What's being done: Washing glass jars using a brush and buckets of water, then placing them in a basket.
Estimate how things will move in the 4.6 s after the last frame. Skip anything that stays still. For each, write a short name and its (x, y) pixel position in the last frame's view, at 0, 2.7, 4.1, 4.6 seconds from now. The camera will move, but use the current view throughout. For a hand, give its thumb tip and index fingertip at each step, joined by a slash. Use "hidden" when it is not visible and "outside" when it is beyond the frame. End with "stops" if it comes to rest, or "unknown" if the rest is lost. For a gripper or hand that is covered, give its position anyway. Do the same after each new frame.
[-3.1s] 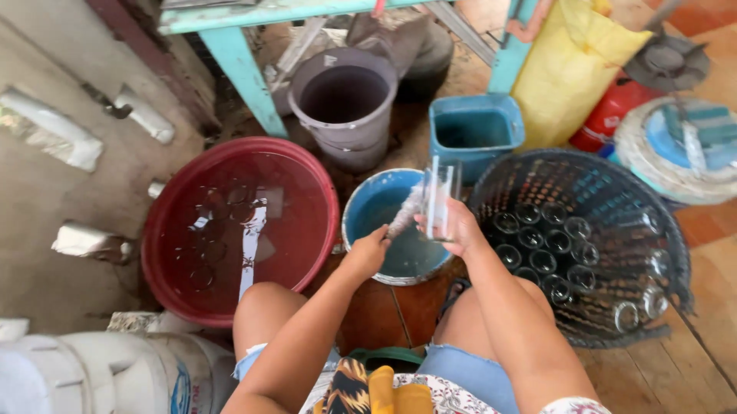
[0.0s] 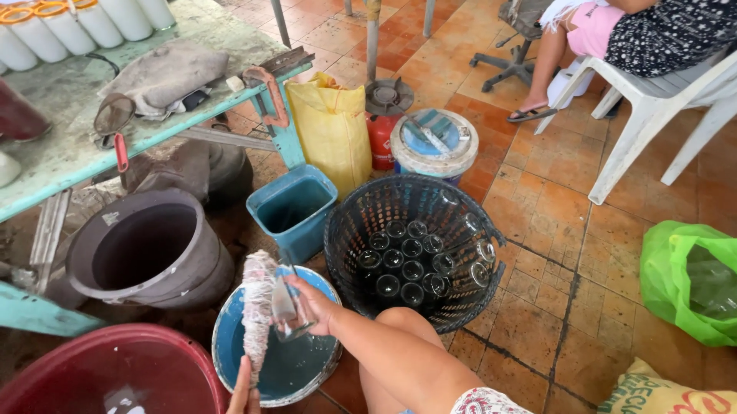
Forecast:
cloth-wrapped bottle brush: (257, 316) hidden (257, 339) (269, 306)
clear glass jar: (290, 304) (303, 275) (296, 278) (292, 295)
right hand: (285, 276)/(267, 297) (313, 262)/(301, 259) (307, 263)/(290, 270) (295, 270)/(276, 286)

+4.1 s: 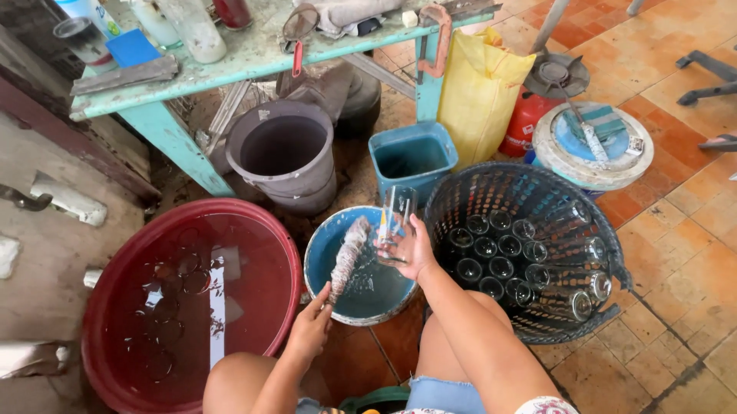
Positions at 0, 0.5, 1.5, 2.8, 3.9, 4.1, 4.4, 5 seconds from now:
cloth-wrapped bottle brush: (347, 261) (369, 238) (371, 241) (355, 272) (378, 247) (370, 235) (382, 249) (371, 203)
clear glass jar: (396, 225) (386, 238) (391, 233) (396, 221) (376, 241) (372, 250) stops
yellow and white paper label: (387, 224) hidden hidden (387, 218) (362, 237) (364, 239) (366, 241) (362, 250)
left hand: (330, 307)/(332, 285) (336, 304)/(347, 269) (338, 310)/(349, 273) (337, 300)/(339, 286) (341, 304)/(356, 268) (339, 290)/(351, 261) (354, 301)/(362, 273) (350, 262)/(357, 232)
right hand: (411, 216)/(393, 216) (397, 218)/(374, 224) (404, 213)/(384, 218) (420, 208)/(391, 216) (387, 226)/(371, 238) (381, 232)/(372, 241) (393, 227)/(375, 239) (386, 224)/(372, 229)

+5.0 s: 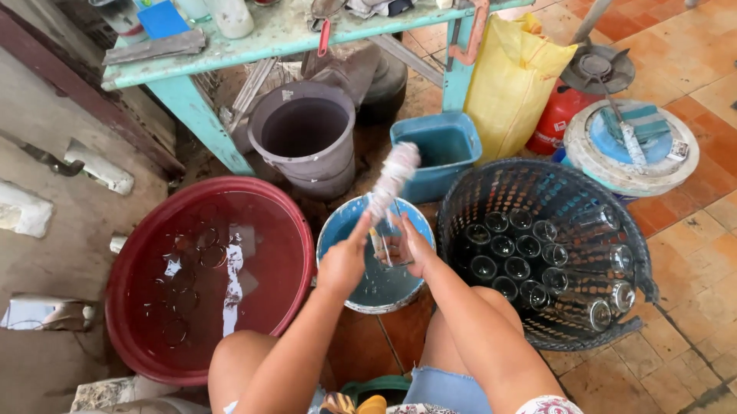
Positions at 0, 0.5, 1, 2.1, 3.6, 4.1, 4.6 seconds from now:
cloth-wrapped bottle brush: (388, 187) (361, 181) (362, 270) (357, 244) (366, 260) (370, 231) (385, 225)
clear glass jar: (389, 233) (389, 229) (412, 209) (391, 213) (407, 212) (394, 224) (383, 235)
yellow and white paper label: (375, 235) (376, 231) (410, 205) hidden (406, 206) (388, 216) (372, 225)
left hand: (363, 245)/(372, 216) (337, 230)/(342, 203) (346, 286)/(352, 275) (324, 315)/(343, 274) (350, 280)/(360, 269) (339, 287)/(345, 261) (350, 274)/(357, 246)
right hand: (402, 210)/(388, 214) (408, 208)/(389, 211) (432, 202)/(397, 210) (403, 209)/(386, 204) (428, 203)/(395, 218) (407, 210)/(381, 225) (395, 218)/(380, 231)

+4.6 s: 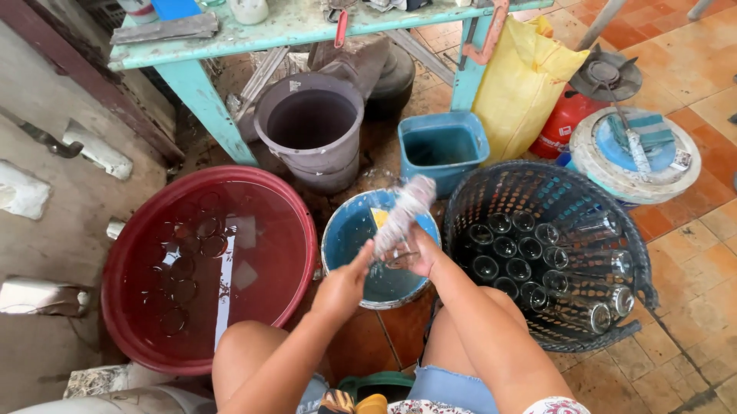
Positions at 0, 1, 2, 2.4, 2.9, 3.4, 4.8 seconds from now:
cloth-wrapped bottle brush: (398, 220) (368, 192) (393, 209) (403, 215) (368, 166) (375, 154) (345, 177)
clear glass jar: (391, 230) (391, 231) (399, 238) (408, 244) (423, 217) (409, 226) (417, 216)
yellow and white paper label: (381, 220) (384, 227) hidden hidden (411, 210) hidden (361, 242)
left hand: (362, 268)/(369, 239) (351, 249)/(350, 221) (364, 262)/(366, 232) (376, 269)/(376, 238) (389, 236)/(386, 223) (394, 225)/(392, 227) (360, 243)/(356, 242)
right hand: (406, 214)/(389, 226) (403, 217)/(386, 233) (406, 223)/(395, 230) (420, 225)/(405, 235) (434, 212)/(437, 206) (412, 224)/(429, 207) (427, 220)/(414, 214)

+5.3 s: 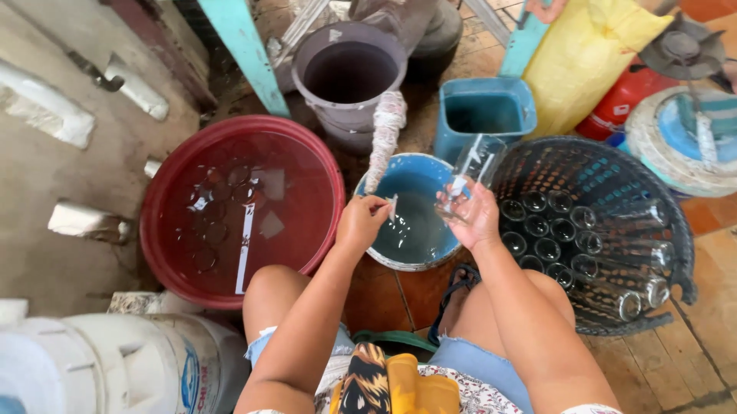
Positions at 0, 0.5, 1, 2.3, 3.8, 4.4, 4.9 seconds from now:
cloth-wrapped bottle brush: (383, 140) (287, 113) (403, 130) (417, 217) (388, 215) (420, 221) (427, 202)
clear glass jar: (470, 179) (457, 182) (450, 187) (454, 191) (446, 183) (435, 207) (423, 207)
yellow and white paper label: (393, 207) (330, 188) (353, 191) stops
left hand: (391, 208)/(388, 206) (308, 190)/(306, 172) (406, 209)/(402, 204) (374, 265)/(380, 245) (372, 229)/(378, 224) (380, 256)/(384, 236) (391, 244)/(395, 219)
right hand: (477, 183)/(464, 178) (466, 187)/(453, 176) (463, 184)/(449, 173) (474, 181)/(461, 189) (461, 177)/(442, 184) (450, 187)/(427, 204) (436, 190)/(420, 201)

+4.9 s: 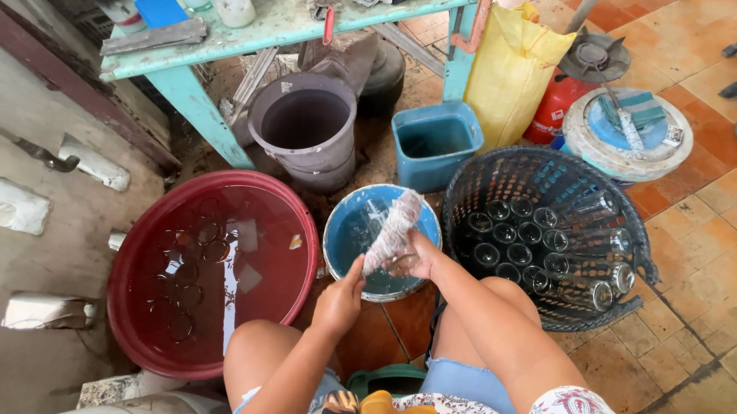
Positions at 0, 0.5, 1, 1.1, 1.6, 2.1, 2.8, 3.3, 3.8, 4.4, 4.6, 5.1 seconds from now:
cloth-wrapped bottle brush: (390, 233) (389, 229) (363, 251) (371, 258) (376, 223) (380, 218) (364, 222) (370, 240) (361, 257) (364, 243) (375, 233) (384, 217)
clear glass jar: (391, 237) (389, 234) (407, 208) (412, 210) (407, 214) (410, 207) (408, 205) (429, 201) (438, 196) (407, 218) (398, 229) (397, 233)
left hand: (363, 281)/(363, 255) (363, 274)/(362, 249) (356, 266)/(356, 263) (358, 270)/(359, 267) (379, 266)/(367, 243) (383, 261)/(370, 241) (361, 248)/(357, 232) (356, 287)/(356, 262) (338, 294)/(354, 270) (345, 298)/(345, 268) (352, 293)/(361, 262) (361, 278)/(369, 247)
right hand: (400, 219)/(388, 231) (401, 220)/(391, 232) (412, 206)/(400, 212) (415, 207)/(405, 209) (406, 211)/(417, 211) (405, 207)/(415, 210) (418, 201)/(413, 197) (417, 205)/(435, 196) (436, 200)/(436, 189) (422, 202)/(408, 203) (415, 205)/(402, 209) (410, 208)/(387, 217)

